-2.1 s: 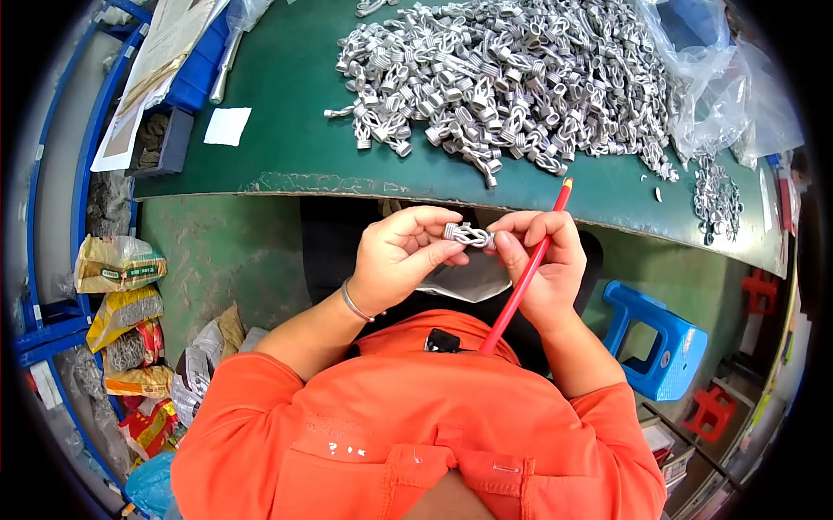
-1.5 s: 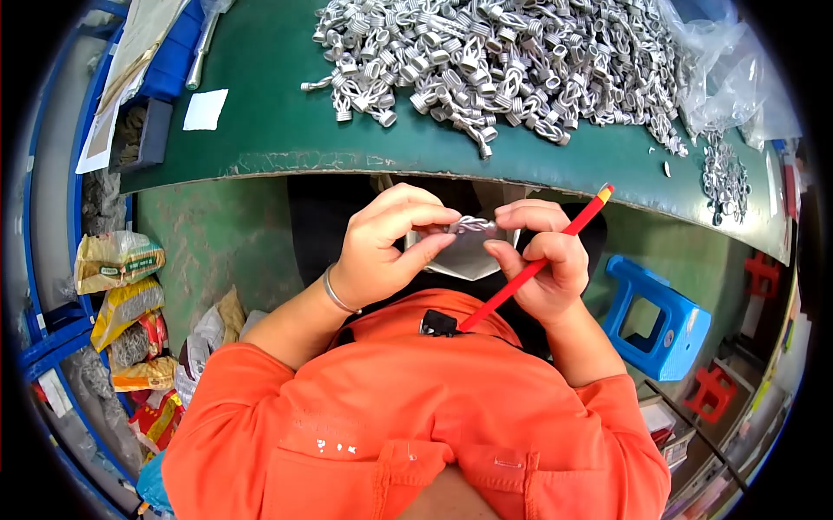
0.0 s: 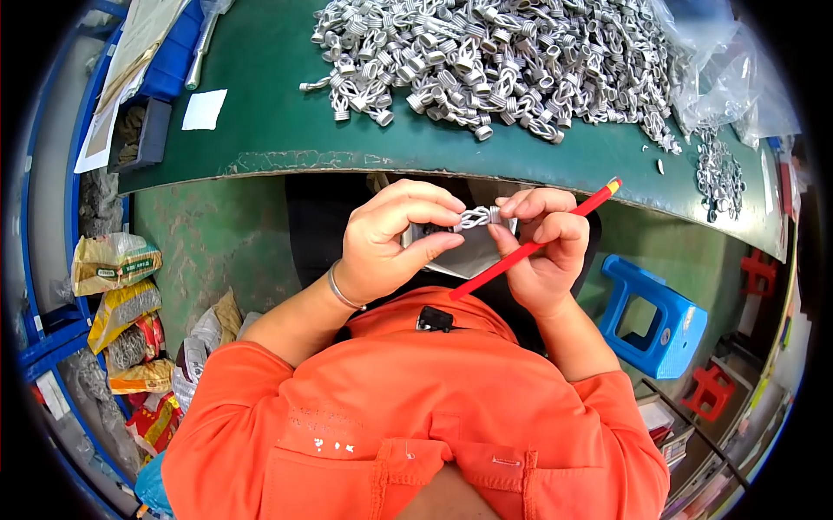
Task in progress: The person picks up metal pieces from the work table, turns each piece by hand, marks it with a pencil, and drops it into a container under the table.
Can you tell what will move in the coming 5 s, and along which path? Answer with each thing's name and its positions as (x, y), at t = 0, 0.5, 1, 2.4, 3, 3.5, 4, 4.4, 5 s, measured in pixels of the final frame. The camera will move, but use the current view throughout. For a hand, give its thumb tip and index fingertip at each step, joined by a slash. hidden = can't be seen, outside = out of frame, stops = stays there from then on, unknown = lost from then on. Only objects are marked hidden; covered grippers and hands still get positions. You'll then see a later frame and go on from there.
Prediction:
red pencil: (536, 240) (524, 238) (517, 166) (509, 151) (538, 201) (549, 228) (557, 183) (552, 161) (554, 240)
silver metal piece: (478, 217) (458, 216) hidden hidden hidden hidden hidden hidden hidden
silver metal piece: hidden hidden hidden (473, 128) (479, 168) (485, 197) hidden hidden hidden
silver metal piece: hidden hidden hidden hidden hidden hidden hidden (521, 112) (486, 202)
left hand: (450, 237)/(453, 219) (454, 231)/(453, 210) (451, 179)/(458, 146) (451, 169)/(454, 139) (461, 178)/(468, 159) (462, 212)/(463, 186) (459, 219)/(465, 195) (448, 205)/(459, 177) (459, 216)/(463, 192)
right hand: (490, 227)/(538, 233) (483, 219)/(521, 224) (491, 143)/(511, 142) (486, 138)/(500, 135) (508, 167)/(534, 170) (502, 210)/(544, 218) (524, 146)/(552, 158) (516, 126)/(548, 134) (512, 213)/(547, 217)

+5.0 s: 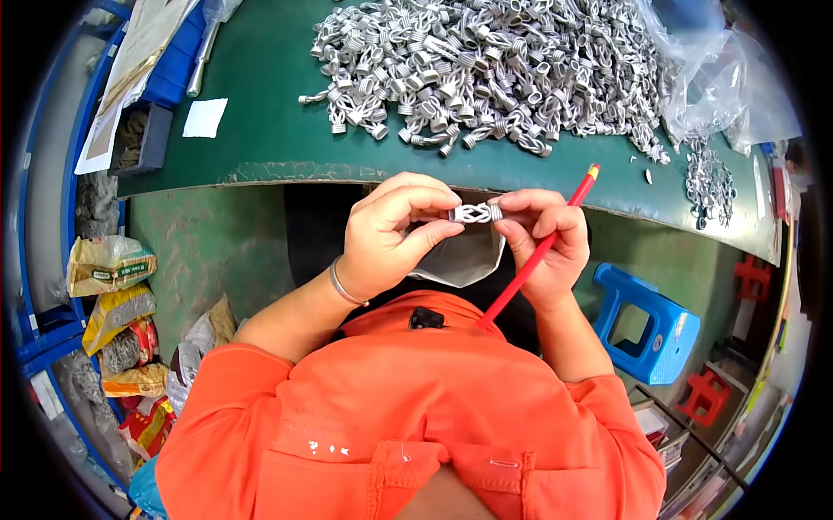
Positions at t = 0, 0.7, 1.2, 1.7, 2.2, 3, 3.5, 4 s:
red pencil: (540, 250) (531, 175) (525, 247) (538, 253) (554, 200) (527, 233) (496, 192) (513, 241)
silver metal piece: hidden (484, 137) (469, 218) (454, 219) hidden hidden hidden hidden
silver metal piece: hidden hidden (529, 142) (529, 142) (517, 163) (459, 224) hidden hidden
silver metal piece: hidden hidden hidden hidden hidden hidden (447, 162) (455, 207)
left hand: (450, 227)/(453, 204) (439, 217)/(440, 184) (449, 231)/(450, 207) (445, 230)/(450, 205) (445, 225)/(452, 202) (442, 225)/(440, 203) (416, 182)/(407, 147) (432, 218)/(427, 198)
right hand: (500, 224)/(534, 228) (500, 150)/(523, 155) (495, 219)/(519, 222) (502, 224)/(533, 237) (527, 177)/(553, 185) (491, 208)/(518, 213) (461, 168)/(489, 172) (485, 210)/(507, 207)

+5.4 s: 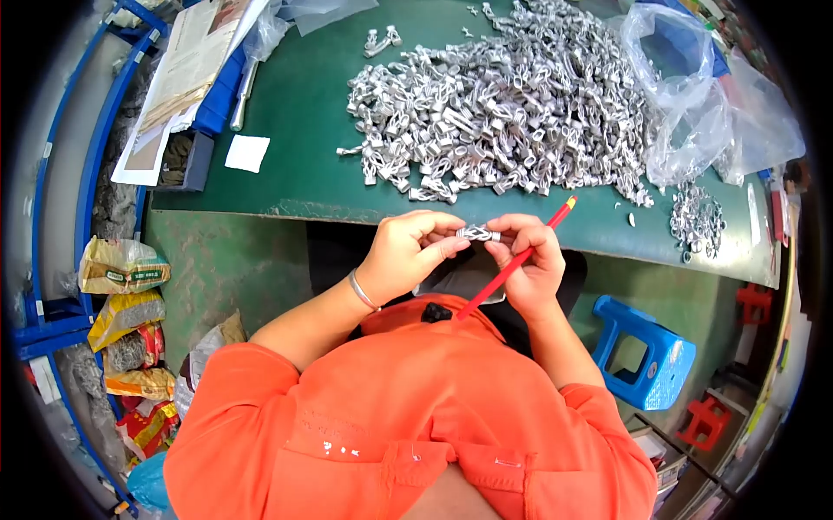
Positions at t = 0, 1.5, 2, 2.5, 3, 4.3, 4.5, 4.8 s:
red pencil: (517, 260) (518, 261) (524, 268) (504, 268) (496, 254) (515, 207) (514, 223) (516, 241)
silver metal piece: hidden hidden (427, 194) (429, 200) (453, 224) hidden hidden hidden
silver metal piece: hidden hidden hidden hidden hidden (472, 185) (474, 202) (475, 220)
left hand: (457, 245)/(457, 218) (457, 235)/(457, 216) (462, 248)/(464, 223) (415, 205)/(420, 190) (440, 226)/(440, 213) (446, 210)/(444, 192) (452, 212)/(457, 198) (460, 225)/(461, 206)
right hand: (488, 243)/(514, 249) (497, 234)/(517, 238) (499, 251)/(527, 247) (481, 253)/(499, 254) (474, 232)/(493, 232) (490, 188)/(512, 194) (491, 207)/(508, 215) (496, 216)/(513, 219)

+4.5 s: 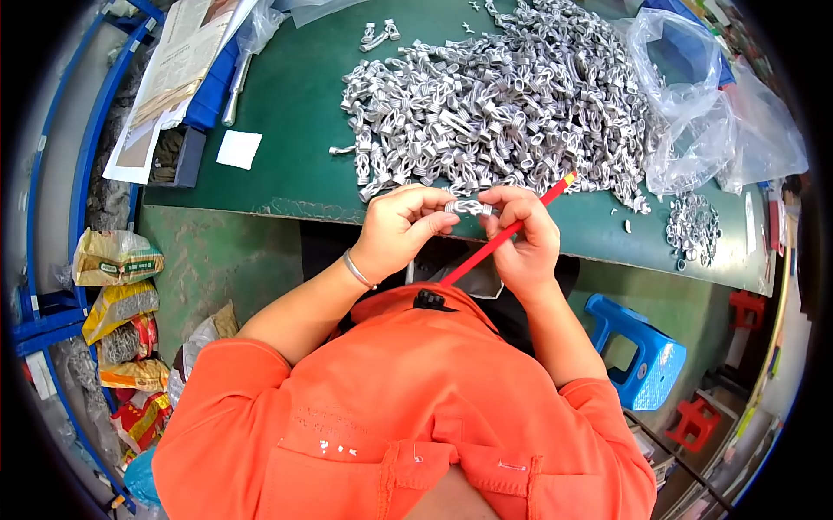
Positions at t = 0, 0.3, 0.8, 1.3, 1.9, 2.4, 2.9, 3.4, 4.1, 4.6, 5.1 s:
red pencil: (509, 230) (510, 248) (498, 216) (493, 213) (522, 255) (504, 247) (517, 252) (506, 269) (500, 242) (510, 255) (510, 276)
silver metal piece: (469, 207) (469, 226) hidden hidden hidden hidden hidden hidden hidden hidden hidden
silver metal piece: hidden hidden hidden (462, 198) (478, 232) hidden hidden hidden hidden hidden hidden
silver metal piece: hidden hidden hidden hidden (465, 191) (464, 196) (472, 233) hidden hidden hidden hidden
silver metal piece: hidden hidden hidden hidden hidden hidden (458, 178) (458, 180) (475, 218) (477, 234) (459, 261)
left hand: (446, 216)/(452, 202) (453, 230)/(455, 211) (440, 243)/(441, 236) (444, 230)/(452, 208) (459, 243)/(461, 222) (443, 211)/(451, 192) (454, 235)/(461, 217) (436, 186)/(448, 170) (460, 225)/(460, 218) (459, 243)/(461, 217) (382, 194)/(378, 178)
right hand: (486, 213)/(503, 222) (491, 222)/(508, 226) (487, 211)/(488, 202) (481, 211)/(479, 206) (494, 238)/(521, 235) (485, 229)/(502, 231) (494, 229)/(513, 228) (478, 260)/(501, 258) (487, 234)/(495, 232) (487, 244)/(510, 236) (483, 261)/(503, 263)

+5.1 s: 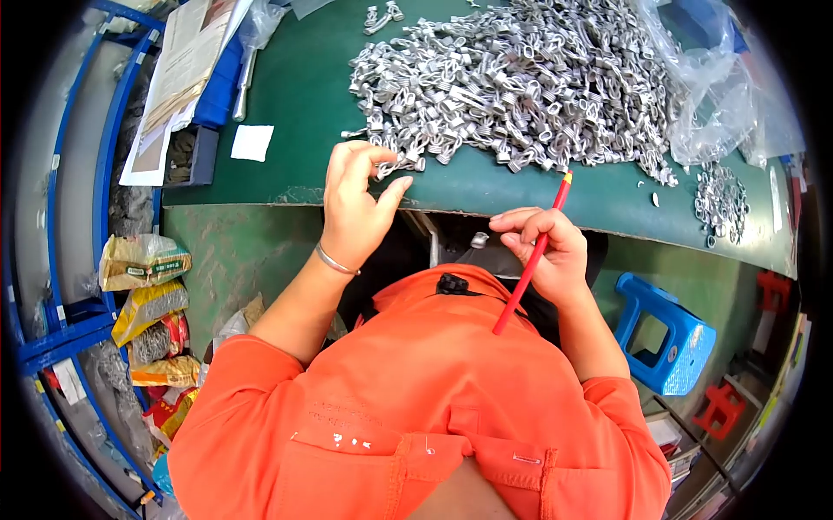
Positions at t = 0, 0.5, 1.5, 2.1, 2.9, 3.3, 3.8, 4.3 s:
red pencil: (534, 253) (513, 229) (528, 254) (515, 238) (527, 231) (527, 246) (522, 234) (529, 228)
silver metal piece: (401, 165) (443, 189) (481, 231) hidden hidden hidden hidden hidden
silver metal piece: hidden hidden (403, 160) (432, 184) (481, 212) (484, 232) hidden hidden
silver metal piece: hidden hidden hidden (437, 165) (437, 165) (437, 165) (443, 176) (482, 204)
left hand: (396, 174)/(390, 158) (433, 194)/(428, 175) (390, 170)/(389, 147) (424, 186)/(419, 174) (464, 223)/(462, 200) (427, 185)/(429, 175) (432, 167)/(432, 163) (459, 211)/(459, 192)
right hand: (505, 239)/(526, 240) (490, 202)/(499, 195) (500, 242)/(514, 240) (491, 220)/(503, 218) (498, 213)/(520, 207) (498, 239)/(520, 235) (497, 218)/(514, 217) (501, 210)/(521, 213)

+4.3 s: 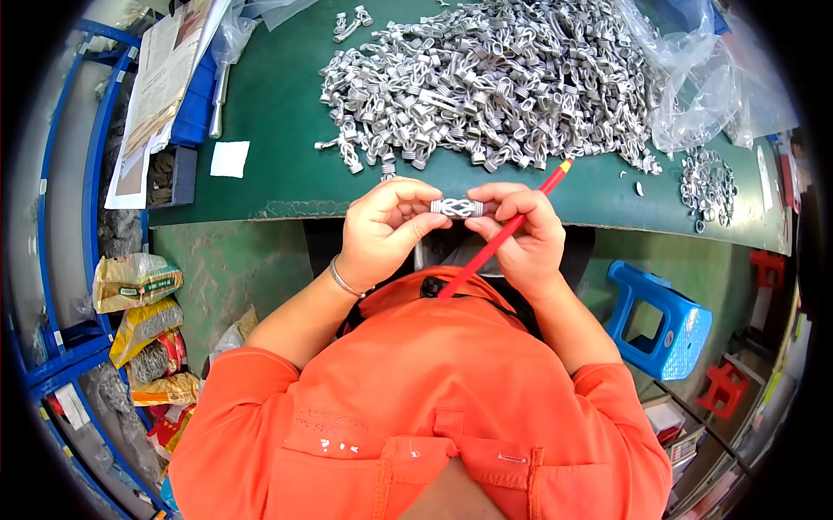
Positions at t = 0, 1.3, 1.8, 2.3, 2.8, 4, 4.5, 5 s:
red pencil: (506, 229) (489, 239) (504, 243) (495, 238) (497, 226) (489, 228) (500, 232) (504, 244)
silver metal piece: (388, 168) (437, 213) (453, 232) hidden hidden hidden hidden hidden
silver metal piece: (349, 156) (349, 156) (349, 156) (341, 156) (449, 214) hidden hidden hidden
silver metal piece: (328, 143) (328, 143) (328, 143) (328, 143) (328, 143) (441, 206) (452, 218) hidden
left hand: (435, 217)/(433, 197) (410, 191)/(424, 193) (388, 189)/(392, 183) (352, 174)/(342, 159) (430, 224)/(429, 200) (426, 213)/(421, 205) (440, 230)/(432, 212) (361, 164)/(348, 143)
right hand: (477, 213)/(498, 215) (465, 212)/(463, 205) (471, 241)/(495, 232) (467, 227)/(483, 225) (473, 208)/(491, 201) (461, 213)/(479, 203) (474, 214)/(491, 207) (480, 230)/(494, 226)

